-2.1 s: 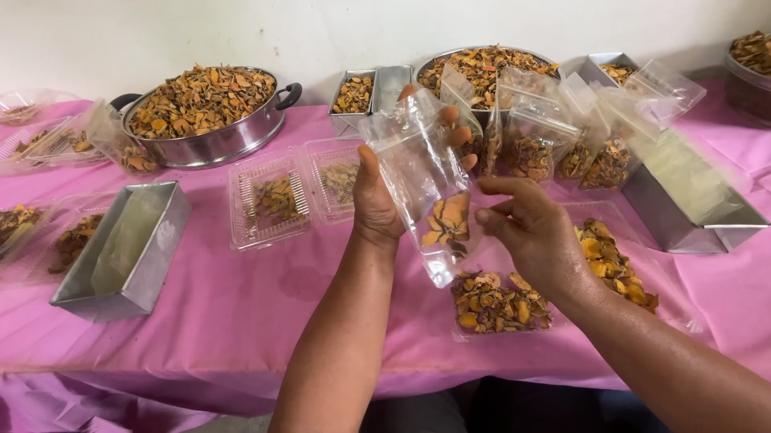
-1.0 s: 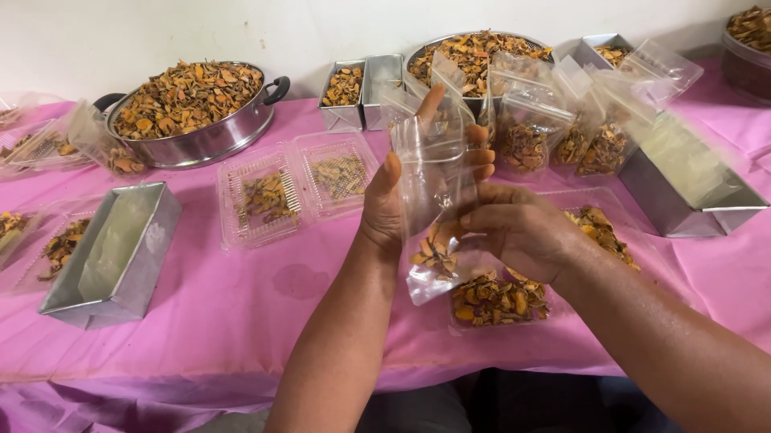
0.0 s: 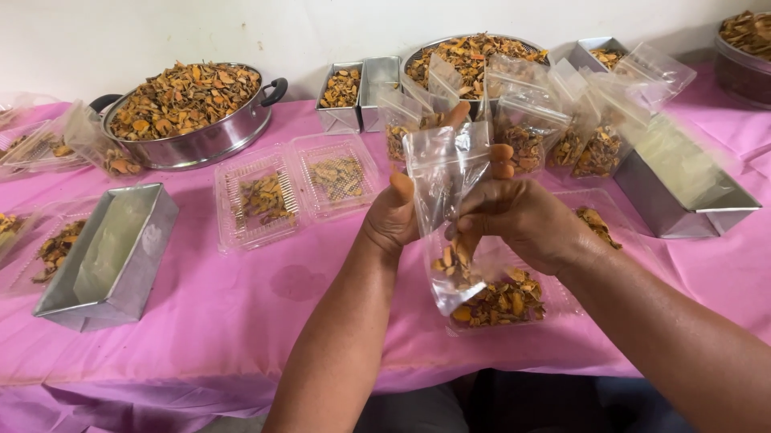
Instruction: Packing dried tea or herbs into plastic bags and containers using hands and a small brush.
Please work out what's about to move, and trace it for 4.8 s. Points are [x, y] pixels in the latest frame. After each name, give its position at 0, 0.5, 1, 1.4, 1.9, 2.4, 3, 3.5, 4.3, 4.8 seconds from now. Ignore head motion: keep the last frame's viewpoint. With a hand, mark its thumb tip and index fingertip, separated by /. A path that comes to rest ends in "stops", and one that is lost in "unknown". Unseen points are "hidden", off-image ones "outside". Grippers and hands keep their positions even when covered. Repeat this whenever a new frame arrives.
clear zip-top plastic bag: [448, 214] [445, 208] [443, 172] [456, 194] [458, 209] [469, 215] [472, 192] [450, 209] [452, 226] [455, 225]
left hand: [396, 176]/[469, 106] [400, 185]/[472, 113] [465, 219]/[432, 106] [464, 250]/[459, 126] [461, 264]/[467, 139] [470, 266]/[483, 150] [494, 248]/[472, 121] [449, 204]/[455, 101] [461, 214]/[475, 121] [475, 253]/[486, 168]
right hand: [458, 224]/[457, 225] [456, 227]/[448, 217] [491, 277]/[479, 242] [483, 296]/[464, 279] [496, 245]/[480, 227] [483, 210]/[473, 189] [500, 188]/[486, 153] [485, 211]/[481, 186] [464, 206]/[467, 213] [497, 226]/[492, 237]

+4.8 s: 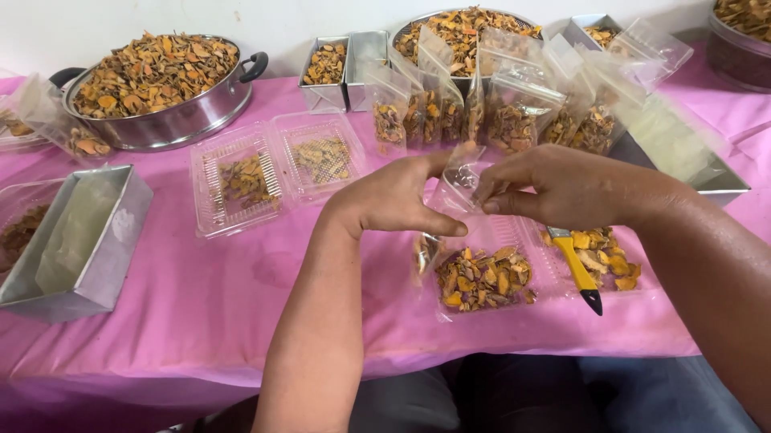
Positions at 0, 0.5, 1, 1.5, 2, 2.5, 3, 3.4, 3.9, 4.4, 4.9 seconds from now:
clear zip-top plastic bag: [446, 207] [435, 181] [441, 190] [441, 196] [437, 197] [442, 200] [448, 198] [448, 172] [356, 148] [445, 149] [445, 180]
bunch of dried orange herb slices: [484, 278] [484, 278] [484, 278] [447, 287] [477, 244] [484, 180] [469, 196] [433, 216] [380, 189] [426, 209] [429, 237]
left hand: [466, 236]/[478, 147] [427, 221]/[438, 145] [421, 223]/[435, 157] [431, 232]/[441, 159] [439, 235]/[445, 154] [446, 235]/[453, 160] [460, 234]/[460, 157] [467, 212]/[461, 114] [312, 149]/[365, 50] [456, 186]/[460, 101] [452, 203]/[472, 130]
right hand: [489, 208]/[483, 219] [516, 186]/[506, 183] [469, 285]/[453, 277] [457, 291]/[439, 273] [493, 245]/[477, 239] [479, 187]/[465, 174] [489, 183]/[469, 158] [522, 120]/[511, 103] [489, 219]/[482, 230] [491, 86]/[492, 75] [461, 137]/[447, 134]

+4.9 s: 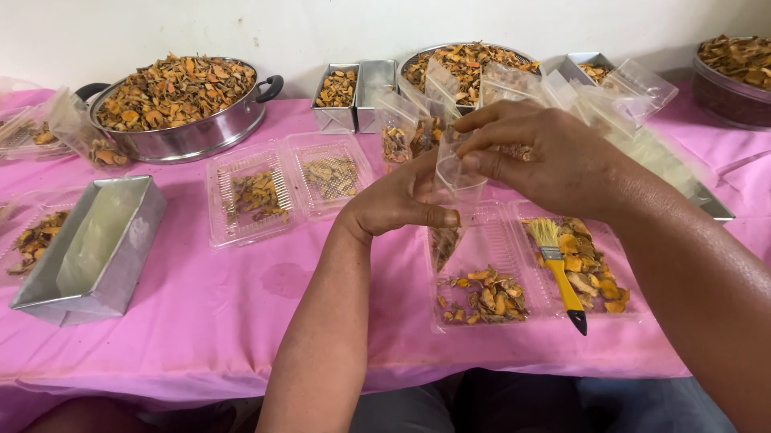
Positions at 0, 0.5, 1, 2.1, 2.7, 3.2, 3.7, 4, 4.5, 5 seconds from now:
clear zip-top plastic bag: [451, 198] [387, 168] [426, 167] [458, 185] [458, 183] [455, 227] [457, 233] [445, 177] [445, 188] [449, 190]
bunch of dried orange herb slices: [443, 243] [405, 209] [426, 207] hidden [437, 230] [436, 252] [437, 259] hidden hidden hidden
left hand: [457, 220]/[476, 154] [361, 152]/[402, 90] [436, 181]/[432, 111] [467, 224]/[460, 151] [470, 219]/[462, 147] [474, 242]/[493, 205] [473, 248]/[496, 217] [463, 208]/[455, 144] [438, 222]/[442, 155] [436, 224]/[444, 157]
right hand: [467, 160]/[453, 156] [515, 280]/[483, 257] [500, 275]/[458, 272] [482, 174]/[465, 138] [481, 135]/[469, 128] [489, 254]/[456, 238] [477, 247]/[491, 248] [482, 178]/[464, 152] [467, 284]/[445, 271] [471, 288]/[445, 269]

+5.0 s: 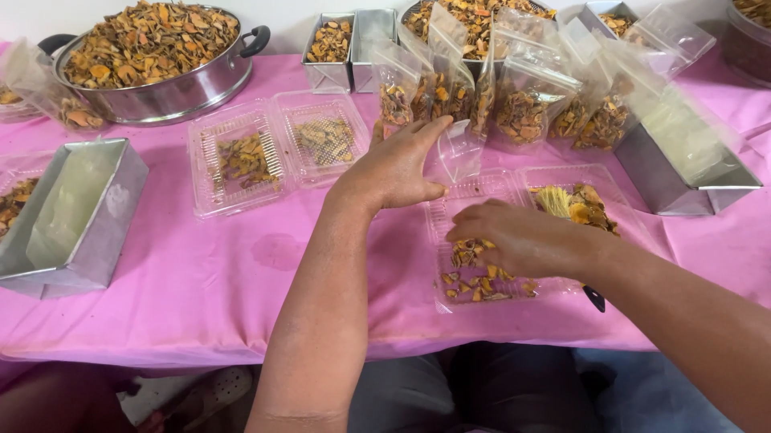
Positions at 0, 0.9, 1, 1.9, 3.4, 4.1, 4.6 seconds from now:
left hand: [441, 191]/[451, 116] [450, 202]/[460, 120] [452, 206]/[460, 125] [464, 208]/[467, 122] [445, 189]/[463, 111] [449, 201]/[466, 117] [452, 203]/[468, 114]
right hand: [477, 260]/[449, 239] [501, 207]/[488, 187] [514, 178]/[502, 159] [473, 143]/[479, 115] [527, 276]/[499, 260] [459, 269]/[447, 257] [452, 282]/[436, 280]

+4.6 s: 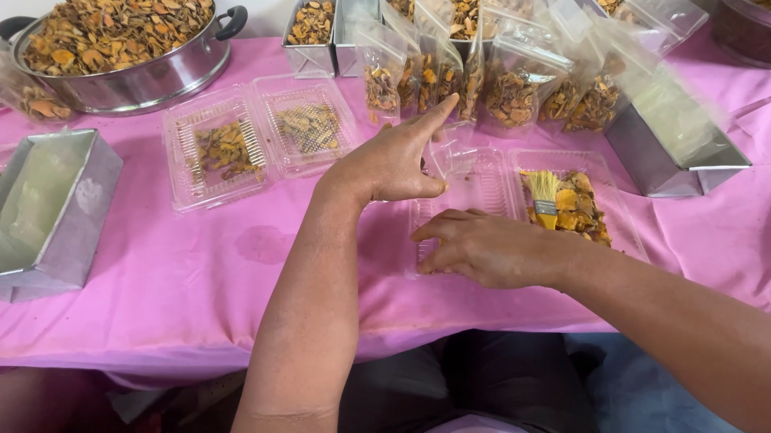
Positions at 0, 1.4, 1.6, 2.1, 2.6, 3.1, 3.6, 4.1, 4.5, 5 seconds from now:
clear zip-top plastic bag: [446, 154] [447, 152] [445, 153] [453, 155] [442, 148] [438, 145] [443, 136] [438, 144] [423, 129] [425, 129]
bunch of dried orange herb slices: hidden hidden hidden hidden hidden hidden [414, 183] [417, 189] [412, 172] [414, 165]
left hand: [440, 193]/[456, 99] [447, 195]/[455, 89] [441, 191]/[449, 91] [448, 197]/[456, 121] [461, 188]/[459, 106] [465, 190]/[467, 113] [460, 167]/[467, 91] [453, 165]/[468, 107] [440, 145]/[451, 68] [441, 143]/[449, 63]
right hand: [443, 273]/[426, 272] [474, 256]/[458, 263] [477, 260]/[457, 262] [491, 159]/[495, 125] [461, 140]/[466, 105] [480, 118]/[463, 101] [493, 91]/[479, 73] [459, 85]/[432, 88] [505, 236]/[474, 214] [518, 260]/[497, 277]

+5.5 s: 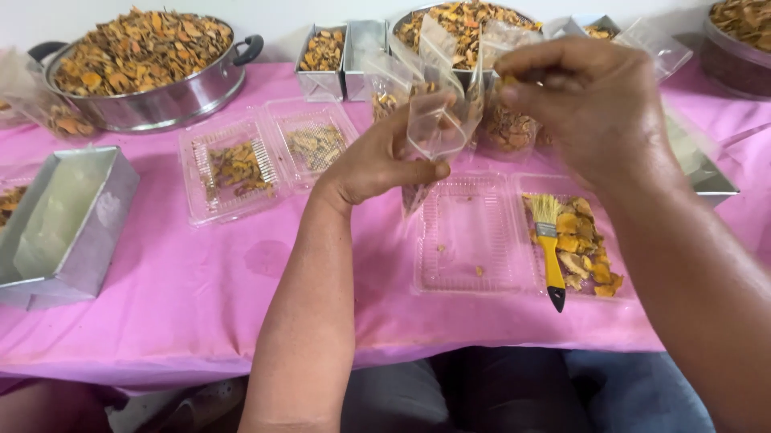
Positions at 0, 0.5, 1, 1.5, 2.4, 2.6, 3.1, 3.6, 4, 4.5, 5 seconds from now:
clear zip-top plastic bag: [429, 147] [430, 156] [363, 134] [381, 143] [379, 143] [365, 132] [417, 150] [430, 171] [487, 136] [495, 137] [498, 151]
bunch of dried orange herb slices: [416, 192] [422, 195] [380, 161] [394, 165] [388, 167] [383, 158] [413, 183] [425, 203] [494, 159] [495, 160] [495, 170]
left hand: [446, 172]/[453, 99] [443, 170]/[453, 114] [309, 111]/[362, 40] [343, 117]/[394, 51] [329, 106]/[381, 43] [311, 106]/[368, 41] [406, 149]/[442, 83] [425, 159]/[464, 111] [496, 145]/[489, 123] [483, 99]/[485, 95] [483, 113]/[484, 116]
right hand: [496, 91]/[502, 65] [454, 103]/[431, 92] [477, 275]/[472, 281] [447, 243]/[446, 256] [447, 248]/[443, 246] [463, 168]/[458, 170] [448, 47]/[445, 43] [454, 143]/[480, 141] [493, 107]/[519, 106] [531, 125]/[534, 79] [544, 145]/[517, 136]

